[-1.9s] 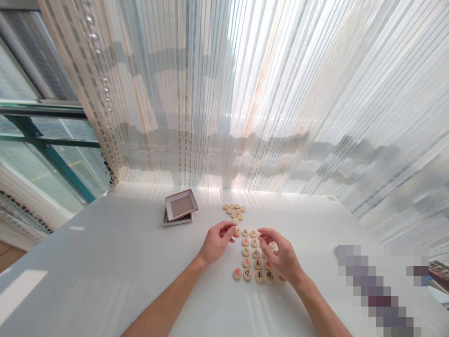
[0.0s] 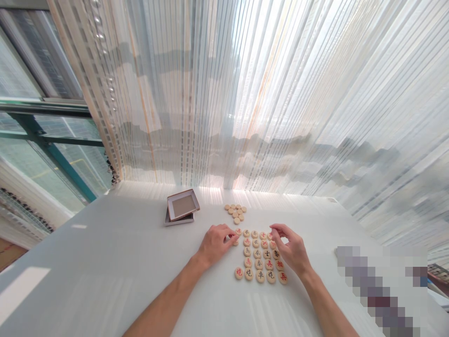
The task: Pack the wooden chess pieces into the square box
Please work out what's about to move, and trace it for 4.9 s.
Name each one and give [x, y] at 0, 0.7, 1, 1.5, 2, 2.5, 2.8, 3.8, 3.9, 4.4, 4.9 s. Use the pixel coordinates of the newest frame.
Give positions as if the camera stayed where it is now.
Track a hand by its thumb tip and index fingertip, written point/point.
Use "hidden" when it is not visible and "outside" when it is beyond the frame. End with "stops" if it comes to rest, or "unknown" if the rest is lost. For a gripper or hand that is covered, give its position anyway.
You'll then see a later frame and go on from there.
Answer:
round wooden chess piece with black character: [227, 207] [227, 207] [227, 207] [227, 207] [227, 207] [224, 215] [223, 220] [249, 238] [252, 241] [250, 237] [247, 236]
left hand: [238, 237]/[237, 239] [238, 244]/[238, 243] [239, 243]/[238, 243] [227, 226]/[231, 220] [224, 218]/[229, 206] [222, 219]/[224, 212] [223, 222]/[226, 220] [248, 248]/[254, 244] [247, 249]/[254, 246] [244, 242]/[247, 235] [247, 245]/[249, 240]
right hand: [273, 231]/[271, 229] [286, 223]/[284, 222] [283, 224]/[281, 224] [281, 226]/[279, 222] [281, 228]/[279, 222] [281, 228]/[279, 222] [281, 229]/[279, 223] [255, 247]/[249, 241] [255, 247]/[250, 240] [256, 245]/[252, 236] [255, 247]/[246, 236]

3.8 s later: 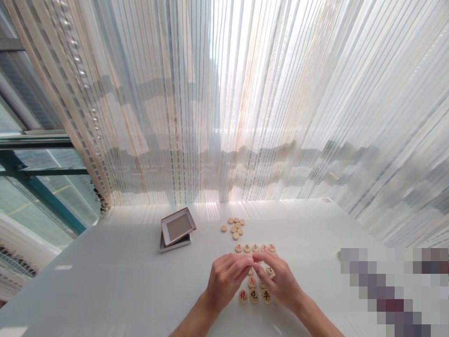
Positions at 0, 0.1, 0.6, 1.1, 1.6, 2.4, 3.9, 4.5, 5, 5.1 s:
left hand: [249, 268]/[254, 263] [248, 269]/[254, 266] [244, 261]/[247, 254] [248, 264]/[249, 258] [245, 261]/[247, 255] [248, 264]/[248, 255] [248, 267]/[250, 258] [248, 267]/[249, 256] stops
right hand: [256, 266]/[249, 260] [256, 266]/[249, 258] [256, 263]/[251, 254] [256, 265]/[245, 255] [248, 253]/[246, 255] [250, 258]/[249, 257] stops

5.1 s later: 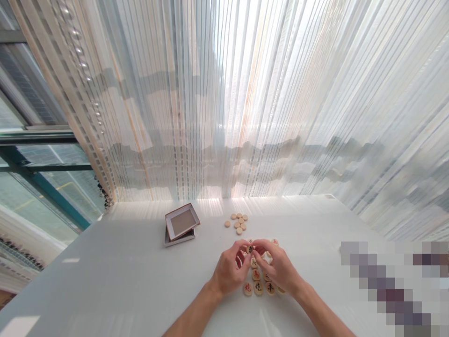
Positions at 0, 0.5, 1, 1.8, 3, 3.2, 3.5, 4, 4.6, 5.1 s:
round wooden chess piece with black character: [251, 249] [247, 251] [251, 249] [248, 251] [250, 247] [252, 248] [252, 251] [252, 253] [243, 263] [243, 264]
left hand: [252, 256]/[253, 247] [251, 254]/[247, 250] [249, 249]/[250, 246] [253, 254]/[249, 252] [249, 253]/[250, 247] [250, 254]/[251, 247] [253, 258]/[254, 249] [253, 261]/[252, 252] [241, 272]/[245, 264] [242, 271]/[245, 264]
right hand: [256, 253]/[251, 247] [253, 257]/[247, 250] [253, 255]/[250, 247] [253, 256]/[248, 250] [255, 249]/[252, 246] [256, 248]/[253, 246] [252, 250]/[253, 250] [256, 250]/[254, 253] [283, 224]/[283, 225] [283, 224]/[282, 226]

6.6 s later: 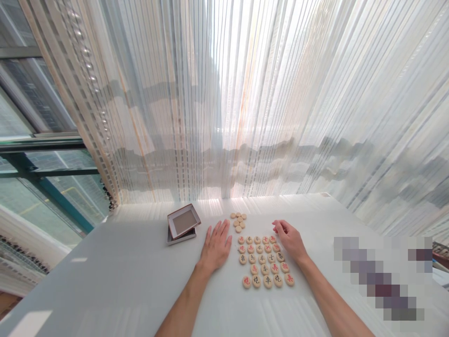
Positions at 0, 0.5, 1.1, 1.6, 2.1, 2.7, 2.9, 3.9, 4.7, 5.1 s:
round wooden chess piece with red character: [227, 222] [227, 226] [230, 237] [247, 247] stops
left hand: [229, 237]/[231, 223] [229, 237]/[231, 227] [229, 239]/[235, 234] [247, 254]/[251, 252] [248, 255]/[251, 251] [245, 251]/[248, 246] [245, 251]/[248, 243] [248, 253]/[248, 246] [246, 252]/[249, 244] [249, 254]/[251, 247]
right hand: [275, 221]/[273, 227] [276, 221]/[273, 226] [260, 236]/[258, 240] [251, 250]/[248, 247] [250, 251]/[245, 246] [253, 250]/[248, 241] [253, 249]/[249, 242] [252, 247]/[250, 246] [251, 248]/[250, 244] [250, 248]/[250, 248]

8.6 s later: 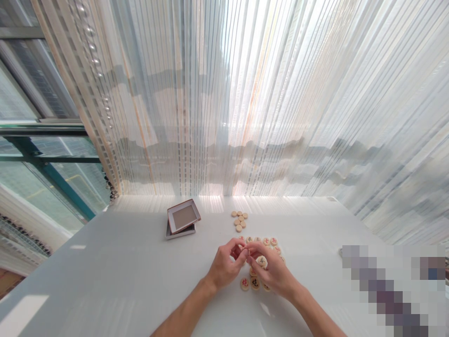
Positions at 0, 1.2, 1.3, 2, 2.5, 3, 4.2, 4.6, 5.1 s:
round wooden chess piece with red character: [247, 249] [247, 248] [248, 248] [248, 250] [248, 248] [246, 251] [237, 254] [238, 270] [241, 272]
left hand: [249, 251]/[248, 249] [247, 250]/[250, 247] [246, 249]/[250, 247] [252, 257]/[254, 248] [249, 254]/[250, 247] [250, 253]/[247, 252] [241, 258]/[240, 252] [238, 274]/[239, 269] [238, 272]/[239, 268]
right hand: [249, 258]/[243, 250] [251, 254]/[246, 248] [252, 254]/[247, 249] [251, 251]/[250, 251] [252, 252]/[248, 250] [250, 258]/[246, 254] [280, 226]/[279, 225] stops

